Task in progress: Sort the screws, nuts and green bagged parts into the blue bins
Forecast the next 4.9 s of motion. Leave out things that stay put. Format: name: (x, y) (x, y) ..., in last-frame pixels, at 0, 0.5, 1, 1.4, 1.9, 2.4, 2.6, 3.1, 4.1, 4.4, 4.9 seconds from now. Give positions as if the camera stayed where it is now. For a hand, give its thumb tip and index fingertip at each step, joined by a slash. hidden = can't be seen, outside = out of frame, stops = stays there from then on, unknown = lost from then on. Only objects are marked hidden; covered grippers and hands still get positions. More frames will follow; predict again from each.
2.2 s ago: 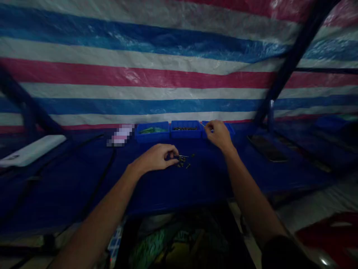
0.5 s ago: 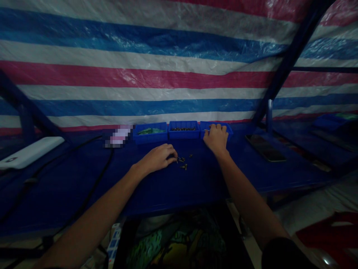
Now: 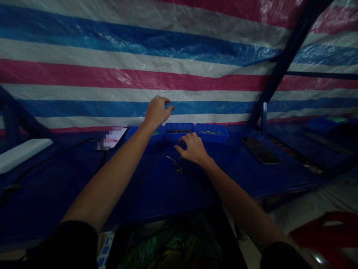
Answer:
left hand: (173, 107)/(171, 104) (158, 140)/(160, 139) (177, 168)/(180, 166) (169, 107)/(169, 103) (175, 159)/(179, 159) (178, 174)/(179, 171) (176, 171)/(178, 171) (176, 172)/(179, 171) (165, 161)/(169, 158) (166, 162)/(170, 159) (174, 140)/(178, 140)
right hand: (175, 147)/(179, 144) (169, 152)/(171, 152) (200, 132)/(201, 130) (176, 156)/(182, 153) (179, 142)/(181, 143) (187, 130)/(189, 130) (186, 150)/(186, 149) (184, 151)/(182, 150) (184, 160)/(180, 163) (183, 126)/(177, 123) (192, 128)/(193, 127)

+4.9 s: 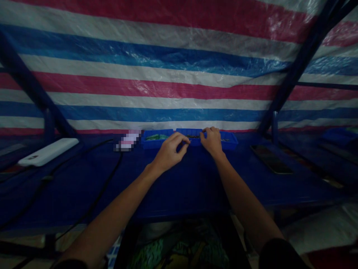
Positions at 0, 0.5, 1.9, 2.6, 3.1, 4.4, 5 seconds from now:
blue plastic bin: (191, 136) (191, 136) (193, 159) (188, 151) (189, 149) (184, 142) (185, 133)
blue plastic bin: (226, 140) (218, 138) (225, 142) (224, 141) (220, 142) (213, 142) (213, 142)
bunch of brass nuts: (192, 137) (192, 137) (192, 160) (186, 152) (187, 148) (195, 154) (195, 154)
bunch of silver screws: (225, 140) (225, 140) (225, 142) (226, 143) (221, 145) (205, 146) (205, 146)
left hand: (187, 143)/(190, 143) (180, 149)/(182, 144) (186, 157)/(178, 164) (179, 143)/(175, 150) (189, 136)/(181, 130) (189, 159)/(186, 144) (186, 152)/(186, 140)
right hand: (202, 133)/(203, 132) (231, 134)/(235, 132) (241, 140)/(242, 138) (240, 139)/(242, 139) (232, 140)/(235, 140) unknown

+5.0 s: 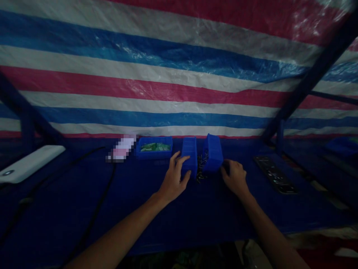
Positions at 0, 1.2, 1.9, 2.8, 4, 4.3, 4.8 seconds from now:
blue plastic bin: (190, 155) (184, 153) (186, 152) (185, 151) (183, 151) (182, 150) (171, 135)
blue plastic bin: (213, 152) (209, 154) (207, 155) (207, 154) (207, 151) (212, 148) (229, 146)
bunch of silver screws: (205, 158) (198, 156) (197, 157) (196, 158) (199, 161) stops
left hand: (189, 171)/(189, 157) (188, 172)/(178, 157) (186, 172)/(181, 154) (184, 170)/(180, 158) (183, 170)/(179, 158) (181, 170)/(177, 158) (170, 150)/(156, 135)
right hand: (224, 166)/(225, 161) (214, 142)/(212, 139) (213, 143)/(212, 139) (212, 138)/(210, 135) (199, 131)/(199, 136) (201, 129)/(200, 133) (226, 132)/(223, 132)

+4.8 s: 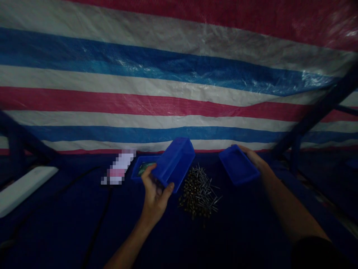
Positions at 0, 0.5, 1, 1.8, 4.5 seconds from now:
blue plastic bin: (143, 167) (143, 167) (143, 167) (143, 167) (149, 172)
blue plastic bin: (175, 164) (196, 149) (200, 156) (198, 159) (194, 161)
blue plastic bin: (239, 164) (234, 165) stops
green bagged parts: (145, 168) (145, 168) (145, 168) (145, 168) (212, 222)
left hand: (173, 183)/(157, 165) (186, 144)/(182, 132) (201, 172)/(202, 165) (192, 169)/(196, 168) (136, 164)/(132, 160)
right hand: (236, 149)/(231, 148) (231, 154)/(236, 152) (231, 153)/(234, 150) (219, 153)/(217, 150) (229, 228)/(229, 213)

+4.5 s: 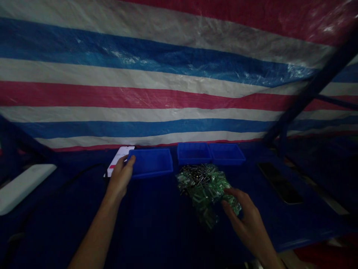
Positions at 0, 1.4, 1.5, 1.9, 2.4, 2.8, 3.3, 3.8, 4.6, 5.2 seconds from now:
blue plastic bin: (150, 163) (155, 158) (155, 158) (155, 158) (155, 158) (155, 158) (155, 158) (155, 155) (154, 158) (153, 160)
green bagged parts: (211, 196) (199, 206) (198, 208) (196, 215) (197, 211) (201, 216) (200, 213) stops
bunch of brass nuts: (185, 180) hidden hidden hidden hidden (178, 213) stops
bunch of silver screws: (200, 175) (193, 166) (193, 165) (191, 165) (192, 185) (192, 204) stops
left hand: (137, 155)/(132, 153) (194, 182)/(193, 170) (193, 182)/(193, 171) (189, 182)/(190, 169) (190, 177)/(192, 166) (190, 185)/(192, 180) (177, 175)/(181, 168) (166, 164)/(167, 161) (168, 168)/(169, 165) (167, 169)/(168, 166)
right hand: (226, 202)/(226, 192) (195, 191)/(192, 173) (194, 192)/(191, 174) (190, 196)/(187, 175) (188, 188)/(188, 166) (190, 195)/(186, 174) (196, 180)/(193, 169) (203, 160)/(202, 154) (206, 164)/(204, 160) (203, 166)/(205, 162)

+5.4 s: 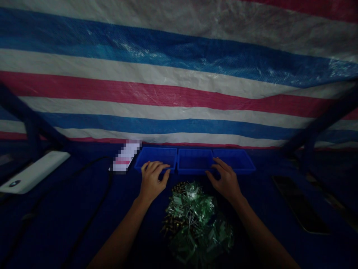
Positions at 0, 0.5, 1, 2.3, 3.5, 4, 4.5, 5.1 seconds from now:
left hand: (168, 170)/(170, 168) (167, 171)/(171, 169) (177, 179)/(181, 176) (179, 181)/(184, 181) (188, 201)/(190, 196) (184, 193)/(185, 191) (172, 191)/(177, 188) (189, 203)/(190, 205)
right hand: (208, 172)/(210, 168) (209, 172)/(211, 165) (210, 172)/(211, 168) (212, 174)/(211, 169) (194, 205)/(189, 201) (196, 205)/(198, 211) (206, 200)/(203, 205) (191, 206)/(188, 203)

